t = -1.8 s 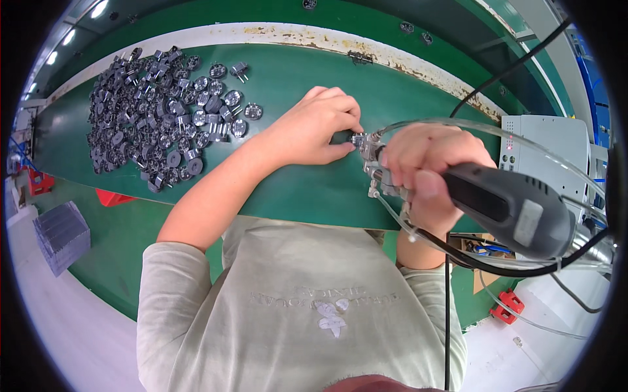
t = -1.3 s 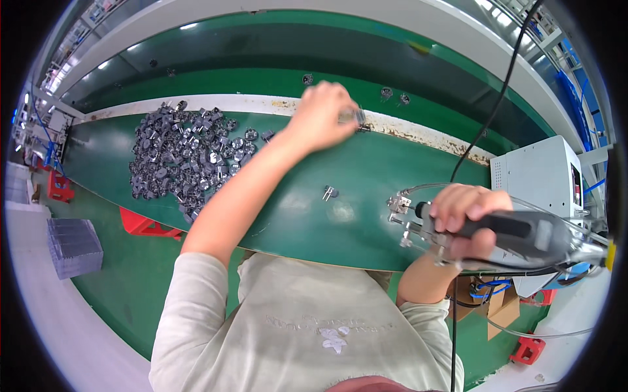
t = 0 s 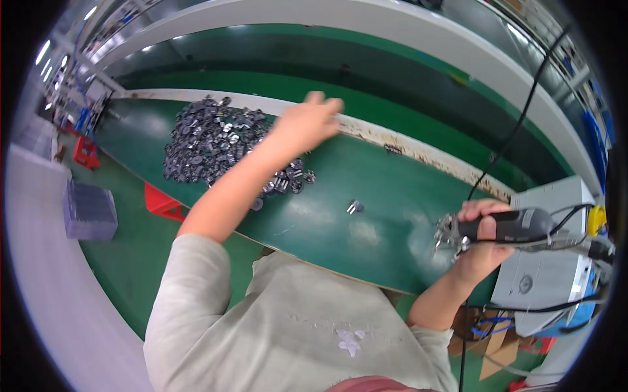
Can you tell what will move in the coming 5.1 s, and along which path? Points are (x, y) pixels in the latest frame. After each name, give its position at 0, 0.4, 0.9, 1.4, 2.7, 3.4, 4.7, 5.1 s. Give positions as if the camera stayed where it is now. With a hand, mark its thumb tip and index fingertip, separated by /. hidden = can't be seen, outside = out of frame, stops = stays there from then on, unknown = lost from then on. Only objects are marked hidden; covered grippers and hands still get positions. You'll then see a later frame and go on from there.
gray electric screwdriver: (505, 226) (504, 212) (507, 216) (500, 223) (477, 216) (473, 212) (490, 232) (470, 216)
small round black plug insert: (355, 207) (355, 207) (385, 195) (383, 196) stops
left hand: (336, 125)/(334, 112) (305, 142)/(296, 128) (384, 194)/(390, 190) (377, 209)/(389, 194) (375, 212)/(382, 200) stops
right hand: (480, 218)/(487, 209) (466, 204)/(479, 197) (461, 199)/(481, 202) (462, 211)/(480, 209) (426, 205)/(450, 199) (427, 204)/(448, 198) (444, 226)/(463, 216) (417, 208)/(438, 205)

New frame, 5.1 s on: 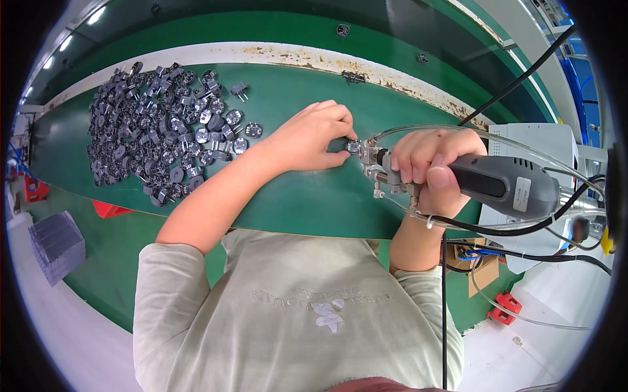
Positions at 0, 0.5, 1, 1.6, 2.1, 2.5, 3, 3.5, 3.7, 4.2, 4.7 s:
gray electric screwdriver: (486, 180) (490, 188) (495, 198) (500, 195) (487, 186) (487, 185) (480, 187) (523, 221) (506, 186) (489, 168) (507, 177)
small round black plug insert: (353, 147) (352, 146) (356, 145) (352, 145) (352, 142) (351, 142) (349, 143) (375, 136) (377, 20) outside outside
small round black plug insert: (422, 58) (422, 58) (422, 58) (422, 58) (422, 58) (422, 58) (422, 58) (422, 58) (422, 58) (422, 58) (358, 81)
left hand: (343, 154)/(351, 140) (349, 152)/(352, 140) (345, 154)/(346, 148) (347, 158)/(353, 142) (343, 155)/(351, 139) (344, 154)/(350, 140) (343, 155)/(350, 141) (347, 127)/(350, 114) (351, 43)/(348, 25) (281, 33)/(271, 13) (336, 92)/(330, 74)
right hand: (415, 166)/(441, 160) (429, 184)/(448, 167) (456, 204)/(459, 173) (460, 198)/(462, 168) (428, 185)/(444, 163) (426, 186)/(443, 162) (401, 175)/(427, 163) (480, 233)/(484, 187) (470, 188)/(475, 159) (437, 155)/(459, 148) (473, 169)/(482, 152)

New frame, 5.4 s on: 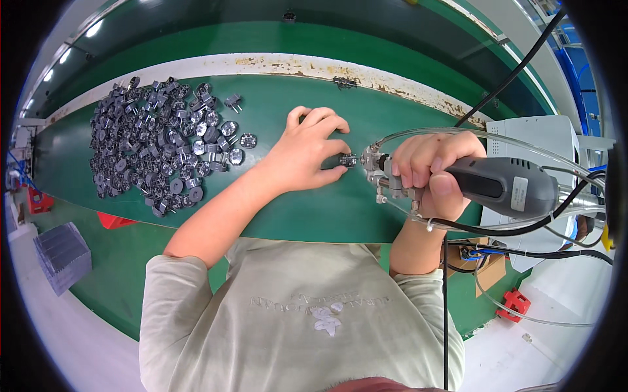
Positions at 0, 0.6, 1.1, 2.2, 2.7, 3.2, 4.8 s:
gray electric screwdriver: (483, 182) (464, 176) (503, 215) (494, 207) (490, 180) (494, 190) (486, 202)
small round black plug insert: (347, 160) (347, 168) (344, 169) (357, 174) (319, 30) (164, 43) (164, 43)
small round black plug insert: (219, 33) (219, 33) (219, 33) (219, 33) (219, 33) (357, 162) (348, 164)
left hand: (337, 171)/(342, 155) (339, 167)/(341, 153) (339, 169)/(345, 152) (337, 168)/(342, 154) (319, 74)/(319, 47) (341, 170)/(347, 145) (338, 167)/(345, 152)
right hand: (417, 176)/(440, 164) (385, 164)/(410, 158) (447, 216)/(457, 185) (431, 213)/(441, 184) (437, 172)/(460, 159) (431, 187)/(453, 167) (428, 205)/(444, 181)

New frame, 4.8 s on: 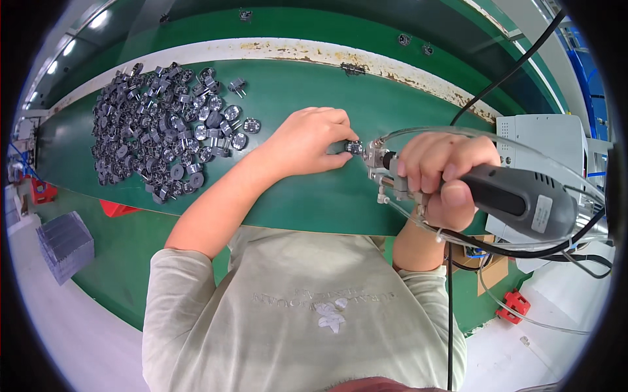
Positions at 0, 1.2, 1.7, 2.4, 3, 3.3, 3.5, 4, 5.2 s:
gray electric screwdriver: (500, 194) (496, 190) (496, 166) (508, 178) (512, 185) (504, 179) (502, 176) (496, 177) (493, 180)
small round black plug insert: (354, 148) (358, 152) outside (114, 50) stops
small round black plug insert: (427, 49) (427, 49) (427, 49) (364, 143) (369, 139) (367, 139) (363, 137) (358, 138) hidden
left hand: (344, 155)/(351, 139) (343, 151)/(346, 139) (328, 26)/outside (345, 141)/(360, 127) (346, 153)/(352, 134) stops
right hand: (439, 195)/(456, 170) (434, 196)/(442, 167) (441, 157)/(463, 142) (465, 163)/(477, 153) (452, 172)/(465, 157) (442, 167)/(457, 152) (440, 166)/(456, 150) (427, 159)/(446, 151) (429, 175)/(441, 158)

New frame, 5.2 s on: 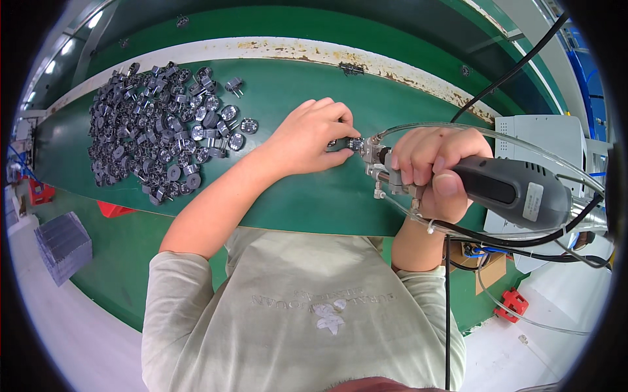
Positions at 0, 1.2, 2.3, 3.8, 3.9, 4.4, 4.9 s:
gray electric screwdriver: (494, 184) (523, 195) (503, 184) (500, 190) (500, 190) (491, 189) (455, 192)
small round black plug insert: (332, 144) (332, 144) (355, 148) (352, 152) (352, 151) (349, 150) (352, 156)
right hand: (429, 179)/(441, 161) (486, 189)/(486, 161) (441, 184)/(454, 157) (439, 185)/(452, 167) (433, 182)/(447, 165) (424, 185)/(438, 167) (381, 195)/(403, 173)

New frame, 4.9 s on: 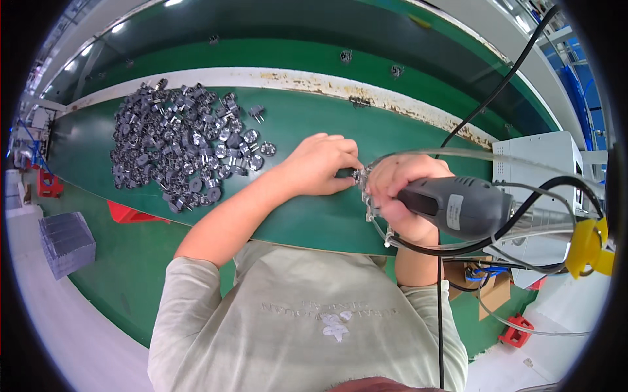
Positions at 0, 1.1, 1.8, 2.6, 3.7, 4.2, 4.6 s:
gray electric screwdriver: (442, 203) (487, 184) (492, 190) (472, 186) (478, 195) (447, 190) (523, 230)
small round black plug insert: (356, 174) (200, 37) stops
small round black plug insert: (396, 71) (377, 65) (365, 164) (358, 166) (354, 165) (359, 170) (366, 103)
small round black plug insert: (345, 56) hidden (343, 170) stops
left hand: (349, 182)/(357, 172) (373, 73)/(371, 63) (349, 178)/(350, 160) (351, 178)/(353, 164) (348, 178)/(355, 164) (349, 178)/(355, 166) (354, 111)/(353, 101)
right hand: (380, 206)/(398, 189) (447, 188)/(454, 164) (454, 194)/(454, 172) (402, 170)/(418, 167) (416, 191)/(433, 180) (371, 190)/(392, 179) (493, 230)/(503, 189)

